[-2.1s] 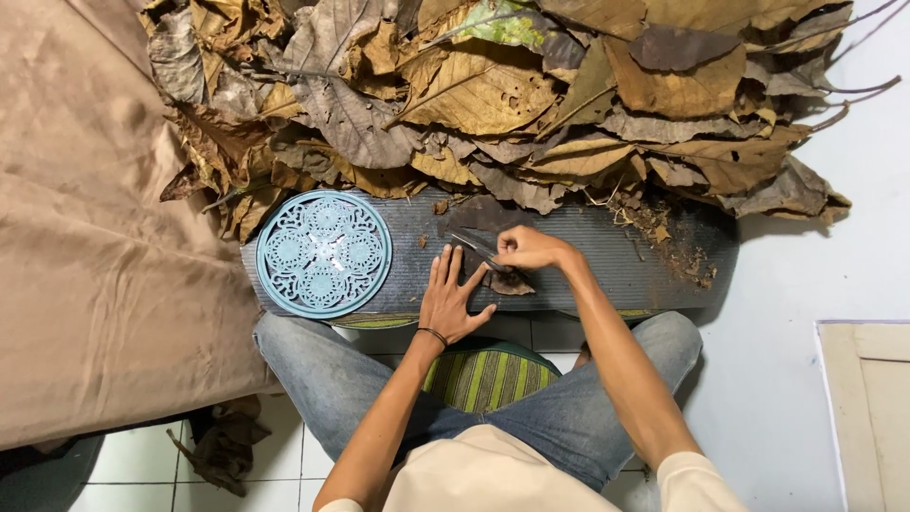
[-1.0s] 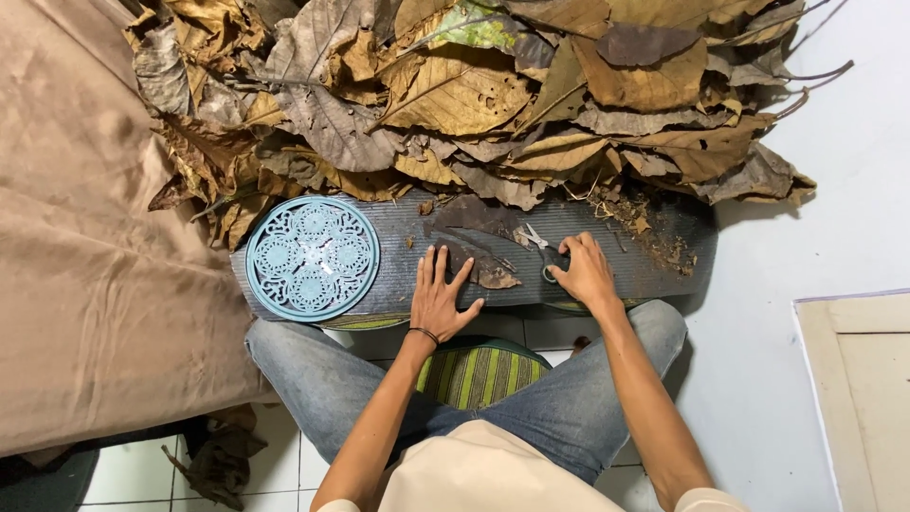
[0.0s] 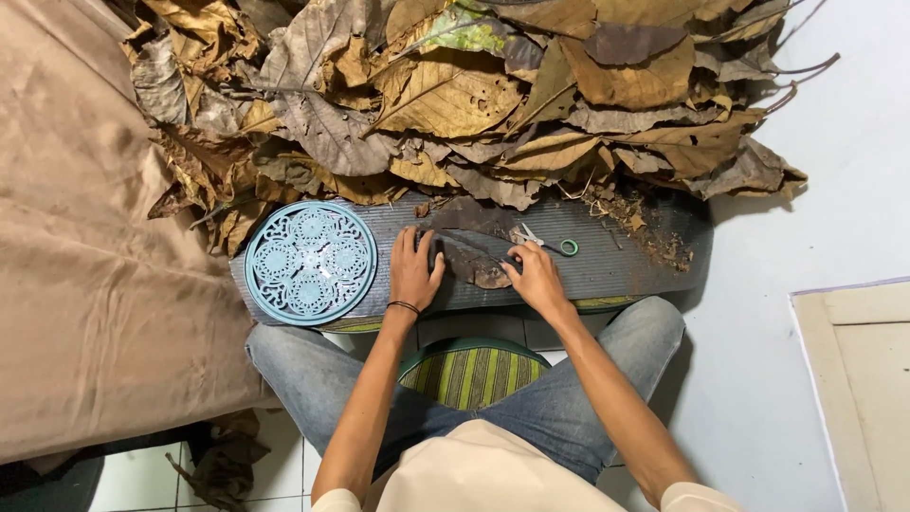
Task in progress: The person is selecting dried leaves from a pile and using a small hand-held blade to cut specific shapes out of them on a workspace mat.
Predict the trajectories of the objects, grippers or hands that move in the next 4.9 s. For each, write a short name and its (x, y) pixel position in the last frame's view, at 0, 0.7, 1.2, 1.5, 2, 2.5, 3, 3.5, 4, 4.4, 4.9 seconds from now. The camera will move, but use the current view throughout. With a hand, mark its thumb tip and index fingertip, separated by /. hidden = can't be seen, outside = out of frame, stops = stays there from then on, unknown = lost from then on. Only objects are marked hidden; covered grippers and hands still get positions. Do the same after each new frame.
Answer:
dark brown leaf half: (473, 216) (473, 216) (473, 216) (473, 216) (477, 217) (462, 218) (473, 251) (470, 255) (469, 256) (469, 244) (384, 217)
dark brown leaf half: (473, 266) (471, 268) (476, 271) (476, 271) (476, 271) (476, 271) (476, 271) (473, 281) (473, 284) (468, 272) (388, 250)
thin dark leaf midrib: (473, 246) (488, 247) (619, 247) stops
left hand: (439, 253)/(431, 233) (440, 266)/(425, 242) (440, 265)/(424, 242) (438, 248)/(422, 229) (447, 222)/(433, 213) (435, 246)/(425, 234) (440, 251)/(422, 238) (447, 261)/(429, 250) (445, 261)/(432, 249) (443, 246)/(432, 239) (355, 215)/(343, 204)
right hand: (505, 268)/(508, 258) (520, 267)/(521, 266) (635, 257)/(639, 258) (623, 240)/(626, 239) (515, 225)/(520, 219) (495, 224)/(501, 224) (511, 271)/(513, 267) (493, 287)/(506, 279) (495, 288)/(504, 281) (498, 278)/(507, 268) (424, 251)/(431, 235)

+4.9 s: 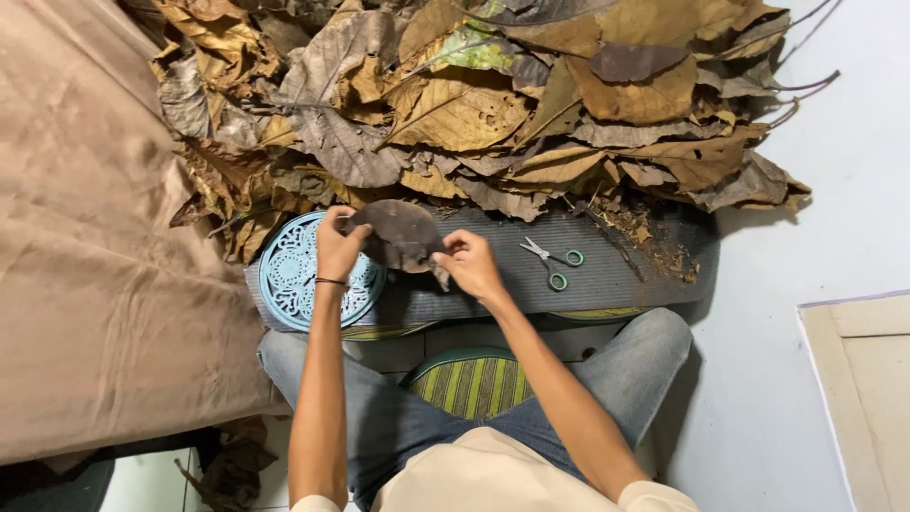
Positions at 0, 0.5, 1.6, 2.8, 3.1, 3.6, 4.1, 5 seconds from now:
dark brown leaf half: (395, 226) (318, 260) (315, 260) (338, 239) stops
dark brown leaf half: (400, 257) (324, 286) (327, 283) (333, 264) stops
golden-brown pointed leaf: (631, 82) (631, 82) (631, 82) (631, 82) (631, 82) (631, 82) (609, 57) (502, 217)
left hand: (367, 224)/(356, 213) (290, 265)/(270, 253) (337, 279)/(316, 251) (481, 116)/(484, 98) (538, 46)/(537, 22) (543, 39)/(534, 13) (542, 11)/(532, 23) (419, 211)/(419, 219)
right hand: (434, 259)/(441, 244) (360, 274)/(363, 265) (342, 303)/(334, 269) (605, 165)/(600, 156) (668, 97)/(676, 77) (638, 78)/(648, 48) (631, 72)/(644, 37) (528, 179)/(526, 177)

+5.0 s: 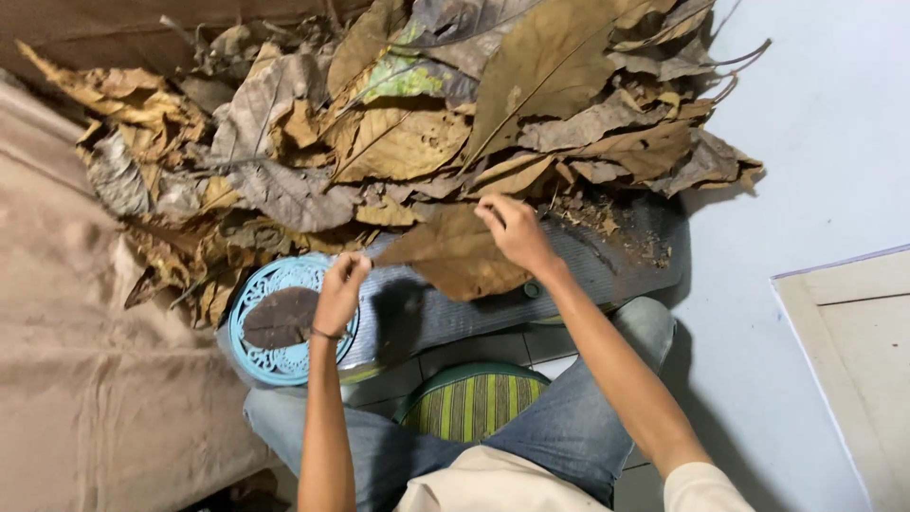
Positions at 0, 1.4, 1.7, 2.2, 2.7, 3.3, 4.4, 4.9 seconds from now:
green-handled scissors: (532, 287) (532, 287) (532, 287) (532, 287) (526, 266) (545, 265) (525, 296) (524, 297)
golden-brown pointed leaf: (458, 252) (438, 281) (438, 268) (426, 289) (429, 293) (425, 298) stops
left hand: (368, 261)/(371, 268) (424, 310)/(417, 291) (435, 319)/(426, 299) (460, 324)/(461, 307) (484, 325)/(486, 293) stops
right hand: (476, 212)/(474, 209) (465, 297)/(456, 289) (436, 316)/(444, 285) (476, 280)/(469, 273) (529, 279)/(546, 266) (551, 287)/(562, 286) (522, 301)/(535, 314) (525, 306)/(536, 315)

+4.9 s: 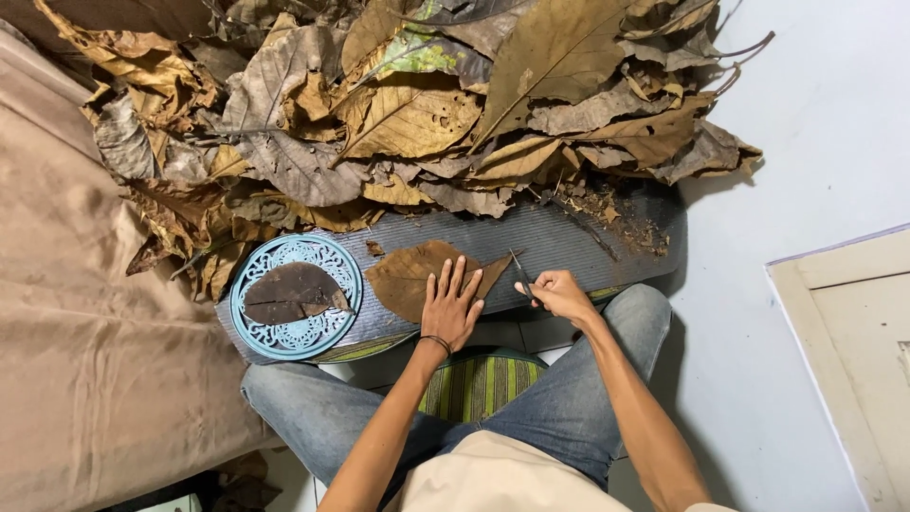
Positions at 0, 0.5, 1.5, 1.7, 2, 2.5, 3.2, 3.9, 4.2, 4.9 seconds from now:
green-handled scissors: (523, 277) (522, 278) (527, 260) (527, 260) (527, 260) (527, 260) (527, 260) (529, 260) (528, 259) (515, 279)
golden-brown pointed leaf: (424, 280) (424, 279) (425, 276) (424, 277) (424, 276) (424, 276) (423, 271) (422, 267) (422, 264) (429, 261)
right hand: (524, 286)/(535, 296) (526, 288)/(536, 297) (553, 218)/(549, 210) (551, 211)/(553, 190) (551, 205)/(553, 195) (553, 219)/(552, 212) (631, 245)/(632, 240) (540, 277)/(547, 247) (535, 282)/(550, 247) (531, 293)/(533, 291)

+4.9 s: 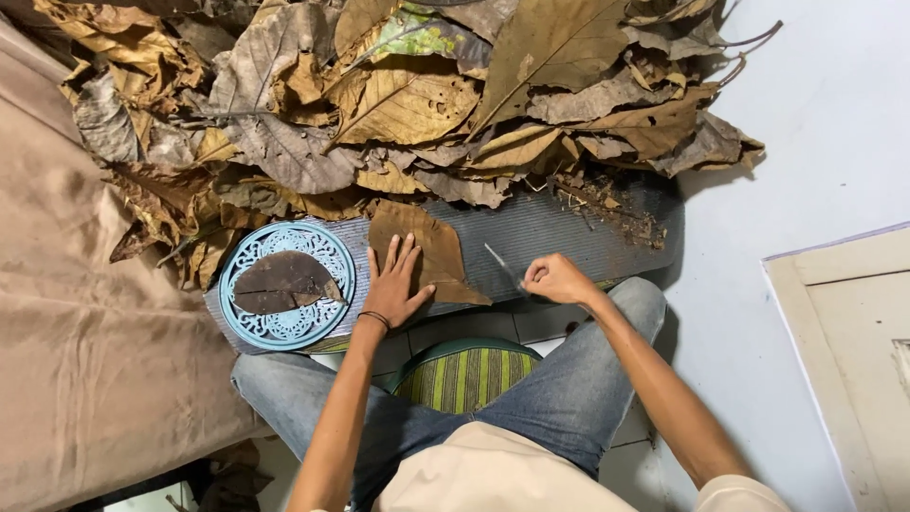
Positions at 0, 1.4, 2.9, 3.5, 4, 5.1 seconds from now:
green-handled scissors: (510, 272) (465, 302) (453, 297) (450, 290) (447, 287) (437, 273)
right hand: (526, 286)/(528, 283) (478, 314)/(488, 318) (465, 309)/(471, 314) (461, 303)/(467, 307) (455, 296)/(463, 300) (447, 284)/(456, 286)

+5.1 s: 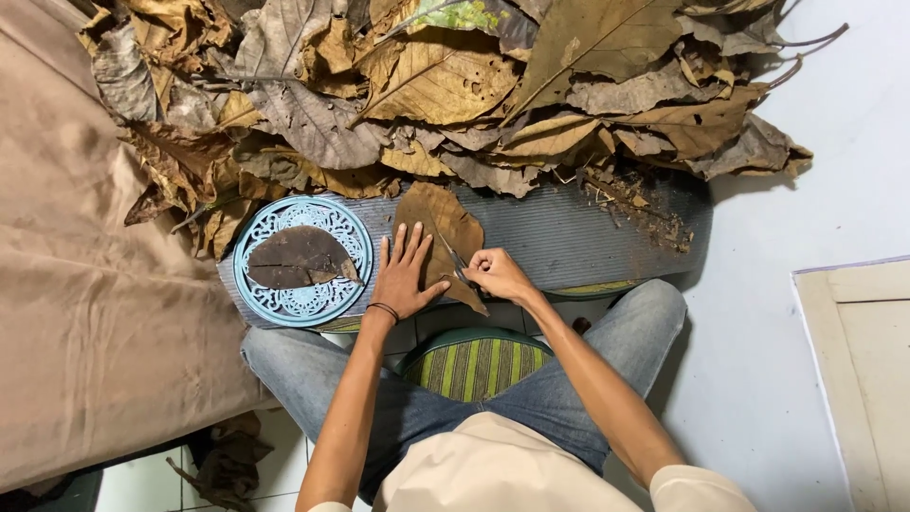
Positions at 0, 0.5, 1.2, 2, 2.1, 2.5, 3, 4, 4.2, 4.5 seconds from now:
green-handled scissors: (456, 260) (452, 257) (450, 253) (445, 248) (445, 247) (443, 244) (443, 242) (445, 236) stops
right hand: (467, 272)/(475, 275) (455, 266)/(466, 273) (454, 263)/(464, 271) (449, 256)/(461, 264) (450, 256)/(461, 264) (447, 254)/(458, 261) (448, 255)/(459, 261) (448, 249)/(462, 253) stops

